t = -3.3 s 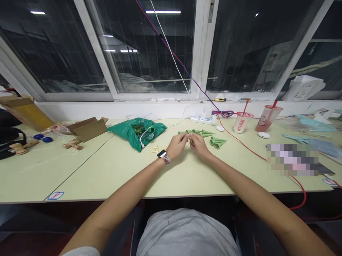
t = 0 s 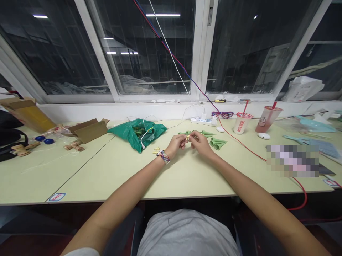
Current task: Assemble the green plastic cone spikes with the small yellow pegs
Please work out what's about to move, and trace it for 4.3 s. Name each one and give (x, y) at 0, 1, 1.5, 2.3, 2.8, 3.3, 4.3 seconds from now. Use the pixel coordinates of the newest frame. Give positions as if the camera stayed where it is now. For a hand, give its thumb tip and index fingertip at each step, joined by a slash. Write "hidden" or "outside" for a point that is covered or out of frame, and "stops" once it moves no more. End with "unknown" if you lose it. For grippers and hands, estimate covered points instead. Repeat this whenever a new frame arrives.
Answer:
small yellow peg: (187, 139) (187, 139) (187, 139) (155, 126) (156, 150) stops
small yellow peg: (188, 140) (188, 140) (188, 141) (175, 153) (166, 153) stops
left hand: (187, 136)/(186, 142) (188, 136)/(187, 143) (187, 136)/(186, 142) (154, 125)/(149, 132) (155, 153)/(152, 158) (151, 157)/(148, 159) (155, 158)/(155, 159)
right hand: (189, 137)/(190, 139) (188, 136)/(190, 137) (188, 136)/(188, 139) (177, 155)/(176, 155) (167, 154)/(166, 155) stops

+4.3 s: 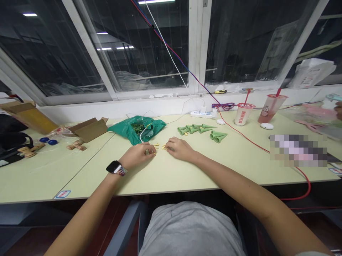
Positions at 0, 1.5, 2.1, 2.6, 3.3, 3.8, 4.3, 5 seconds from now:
green plastic cone spike: (182, 130) hidden (186, 130) (187, 122) (183, 124) (160, 115) hidden hidden
small yellow peg: hidden hidden hidden (186, 128) (184, 131) (198, 123) (234, 102) (250, 102)
left hand: (155, 154)/(154, 155) (186, 131)/(184, 129) (181, 135)/(182, 131) (185, 127)/(183, 124) (185, 124)/(183, 129) (165, 116)/(166, 119) unknown
right hand: (168, 149)/(166, 150) (189, 133)/(189, 134) (194, 130)/(193, 131) (186, 124)/(187, 130) (182, 128)/(186, 133) (194, 117)/(197, 123) (236, 95)/(232, 105) (253, 94)/(247, 105)

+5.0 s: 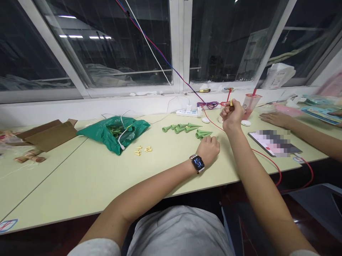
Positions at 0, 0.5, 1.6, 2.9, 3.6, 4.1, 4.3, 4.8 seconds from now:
small yellow peg: (231, 103) (226, 107) (222, 110) (173, 135) (173, 138) stops
left hand: (215, 146)/(214, 145) (215, 143)/(214, 144) (215, 144)/(216, 145) (173, 139)/(175, 140) (175, 137)/(172, 144) (174, 139)/(172, 141) (173, 137)/(173, 144) (174, 137)/(167, 145)
right hand: (233, 95)/(229, 106) (229, 101)/(225, 109) (223, 106)/(221, 113) (169, 131)/(177, 141) (172, 129)/(175, 141) (169, 128)/(178, 138) unknown

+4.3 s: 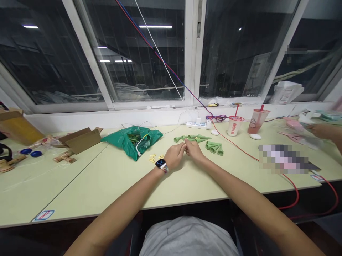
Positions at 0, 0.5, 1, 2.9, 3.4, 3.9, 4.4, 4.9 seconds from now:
left hand: (186, 145)/(185, 152) (187, 145)/(180, 152) (187, 149)/(187, 149) (187, 146)/(184, 150) (187, 146)/(186, 147) (185, 144)/(185, 143) (187, 145)/(186, 148) (182, 139)/(180, 149)

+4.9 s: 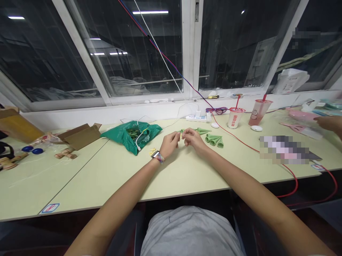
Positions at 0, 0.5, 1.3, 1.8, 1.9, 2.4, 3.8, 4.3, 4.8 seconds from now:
small yellow peg: (181, 136) (163, 132) (154, 146) (155, 149) (156, 150) (154, 151) hidden hidden hidden
small yellow peg: (183, 138) (178, 144) (175, 148) (172, 151) (169, 149) (162, 149) hidden hidden hidden
left hand: (180, 133)/(179, 142) (163, 132)/(162, 134) (153, 146)/(154, 144) (155, 148)/(157, 148) (154, 148)/(157, 149) (153, 148)/(156, 150) (153, 145)/(155, 146) (154, 145)/(156, 146) (158, 149)/(160, 143)
right hand: (182, 134)/(185, 134) (177, 145)/(178, 143) (176, 150)/(176, 150) (174, 151)/(172, 150) (170, 150)/(169, 150) (162, 147)/(161, 148) (157, 161)/(156, 155) (161, 153)/(160, 155) (159, 150)/(160, 152)

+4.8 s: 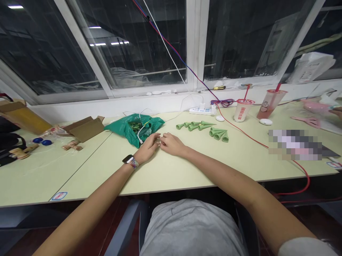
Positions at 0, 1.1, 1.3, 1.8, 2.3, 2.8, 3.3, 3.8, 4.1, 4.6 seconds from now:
green plastic cone spike: (206, 125) (200, 123) (196, 117) (186, 128) (183, 131) (163, 119) (219, 140) (224, 132) (225, 133) (218, 133)
small yellow peg: hidden hidden hidden (190, 123) (185, 127) (210, 115) (238, 118) (256, 115) (254, 116) (235, 119)
left hand: (160, 142)/(162, 136) (156, 136)/(157, 137) (161, 131)/(162, 129) (188, 126)/(188, 121) (186, 126)/(186, 124) (169, 116)/(169, 115) (225, 143)/(220, 136) (229, 130)/(223, 125) (229, 132)/(220, 131) (220, 129)/(221, 124)
right hand: (161, 144)/(162, 145) (200, 124)/(199, 121) (195, 115)/(197, 114) (188, 120)/(190, 122) (183, 124)/(188, 131) (205, 111)/(208, 119) (238, 113)/(238, 117) (256, 108)/(257, 115) (254, 110)/(255, 115) (237, 112)/(238, 120)

